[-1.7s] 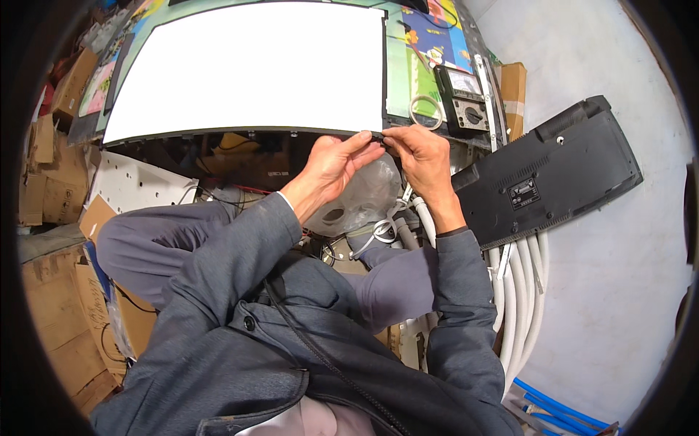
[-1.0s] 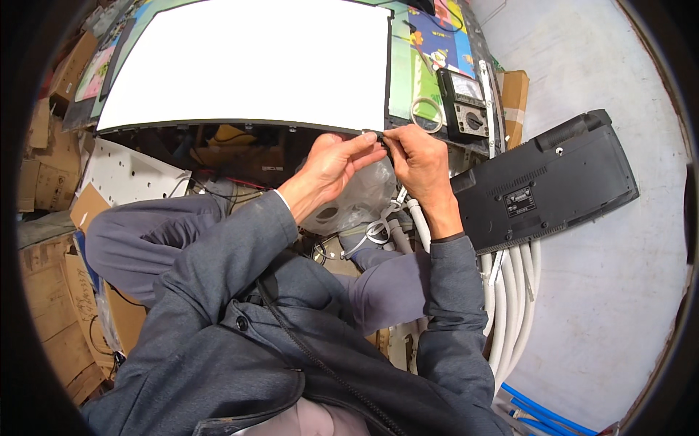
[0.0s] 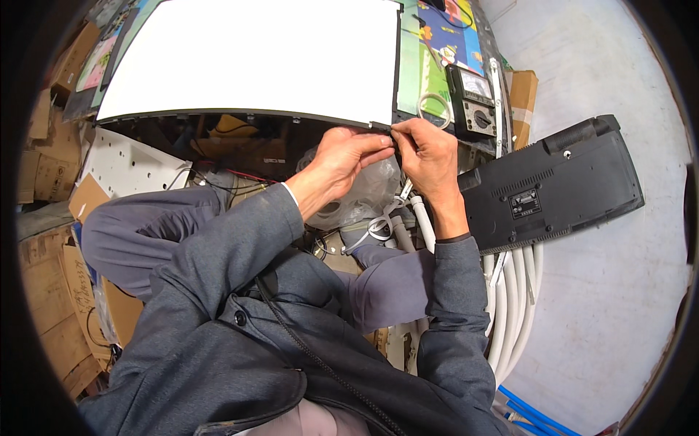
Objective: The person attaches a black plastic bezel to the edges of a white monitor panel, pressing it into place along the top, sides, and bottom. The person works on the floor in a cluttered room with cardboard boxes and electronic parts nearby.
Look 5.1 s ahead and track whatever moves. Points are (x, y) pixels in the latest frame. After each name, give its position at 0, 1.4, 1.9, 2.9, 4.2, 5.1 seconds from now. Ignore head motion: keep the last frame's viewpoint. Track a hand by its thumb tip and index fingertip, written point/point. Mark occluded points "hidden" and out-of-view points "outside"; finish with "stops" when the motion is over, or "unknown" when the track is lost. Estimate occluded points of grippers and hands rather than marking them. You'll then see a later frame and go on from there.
small black plastic bezel corner piece: (383, 129) (397, 112) (398, 104) (391, 111) (392, 122) (398, 119)
left hand: (385, 137)/(389, 134) (382, 98)/(388, 109) (379, 91)/(389, 101) (375, 104)/(389, 114) (384, 120)/(389, 126) (386, 114)/(394, 122)
right hand: (400, 133)/(402, 130) (415, 114)/(408, 107) (416, 108)/(412, 98) (409, 116)/(404, 110) (406, 126)/(401, 121) (415, 116)/(406, 111)

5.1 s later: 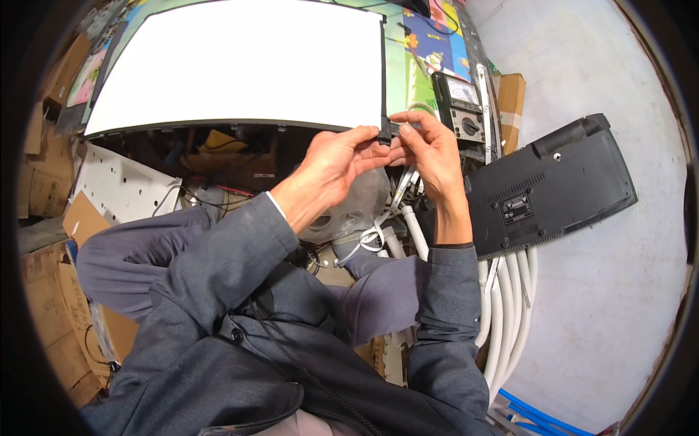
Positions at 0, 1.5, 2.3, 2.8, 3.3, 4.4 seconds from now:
small black plastic bezel corner piece: (386, 132) (379, 140) (380, 143) (370, 152) (362, 156) (361, 160)
left hand: (374, 127)/(382, 135) (358, 127)/(369, 137) (369, 137)/(375, 146) (363, 145)/(368, 151) (352, 152)/(358, 157) (359, 154)/(361, 157)
right hand: (402, 129)/(393, 124) (384, 122)/(388, 136) (384, 126)/(385, 141) (381, 143)/(377, 152) (374, 147)/(372, 160) (365, 143)/(366, 155)

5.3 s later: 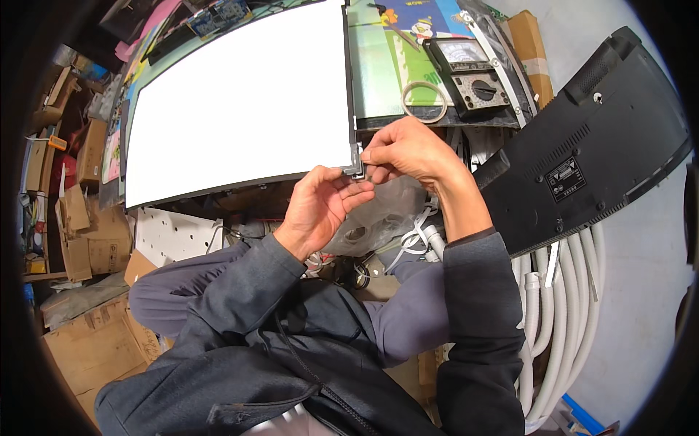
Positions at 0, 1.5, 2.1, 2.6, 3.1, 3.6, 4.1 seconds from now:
left hand: (337, 169)/(355, 168) (350, 170)/(361, 173) (352, 170)/(362, 170) (356, 170)/(366, 172) (173, 251)/(183, 233) (155, 227)/(184, 242) (193, 236)/(209, 246)
right hand: (365, 154)/(366, 161) (353, 138)/(369, 147) (356, 158)/(368, 157) (359, 158)/(370, 156) (362, 164)/(372, 146) (372, 128)/(390, 136) (404, 96)/(417, 98)

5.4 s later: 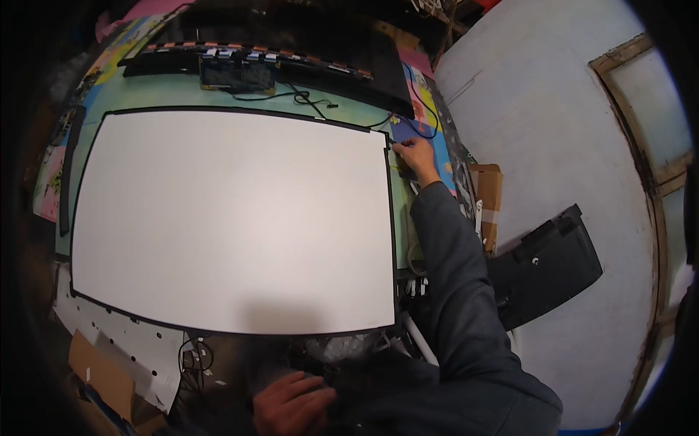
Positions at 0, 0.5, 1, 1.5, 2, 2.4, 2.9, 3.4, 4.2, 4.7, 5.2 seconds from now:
small black plastic bezel corner piece: (394, 143) (404, 127) (386, 133) (384, 134) (380, 134) (384, 135) (389, 135) (389, 136) (378, 136) stops
left hand: (326, 403)/(332, 393) (337, 405)/(336, 391) (322, 404)/(325, 393) (314, 405)/(319, 394) (311, 405)/(318, 395) (312, 406)/(318, 394) (316, 407)/(317, 395) (294, 405)/(297, 397) (312, 406)/(313, 389) (355, 122)/(348, 117) (370, 132)/(366, 131)
right hand: (398, 147)/(405, 147) (407, 135)/(409, 135) (389, 136)/(394, 133) (388, 137)/(393, 133) (383, 137)/(389, 134) (386, 132)/(387, 134) (390, 135)/(390, 131) (391, 132)/(390, 140) (381, 132)/(381, 138) stops

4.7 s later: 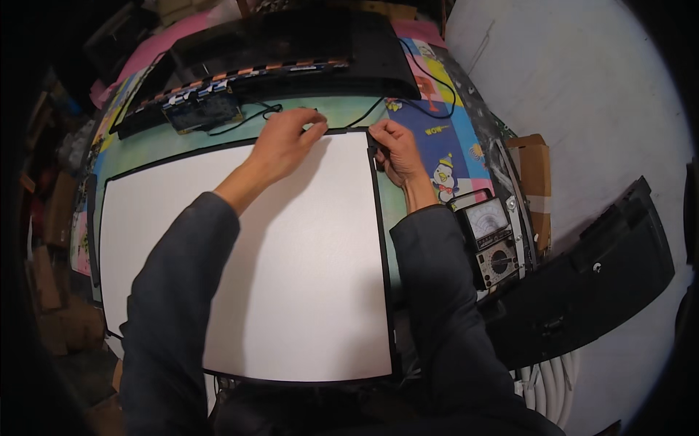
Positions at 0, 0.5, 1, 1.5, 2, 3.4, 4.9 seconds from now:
left hand: (326, 126)/(322, 121) (361, 131)/(357, 130) (369, 136)/(360, 137) (366, 143)/(355, 136) (364, 143)/(356, 133) (362, 130)/(358, 134) (364, 152)/(362, 139)

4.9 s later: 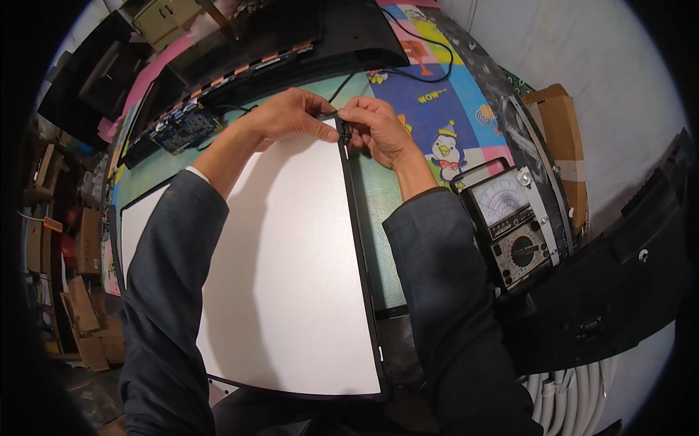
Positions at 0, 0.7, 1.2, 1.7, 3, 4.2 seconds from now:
left hand: (337, 139)/(336, 124) (340, 144)/(336, 121) (341, 142)/(335, 124) (340, 139)/(336, 125) (312, 108)/(313, 117) (313, 120)/(313, 124)

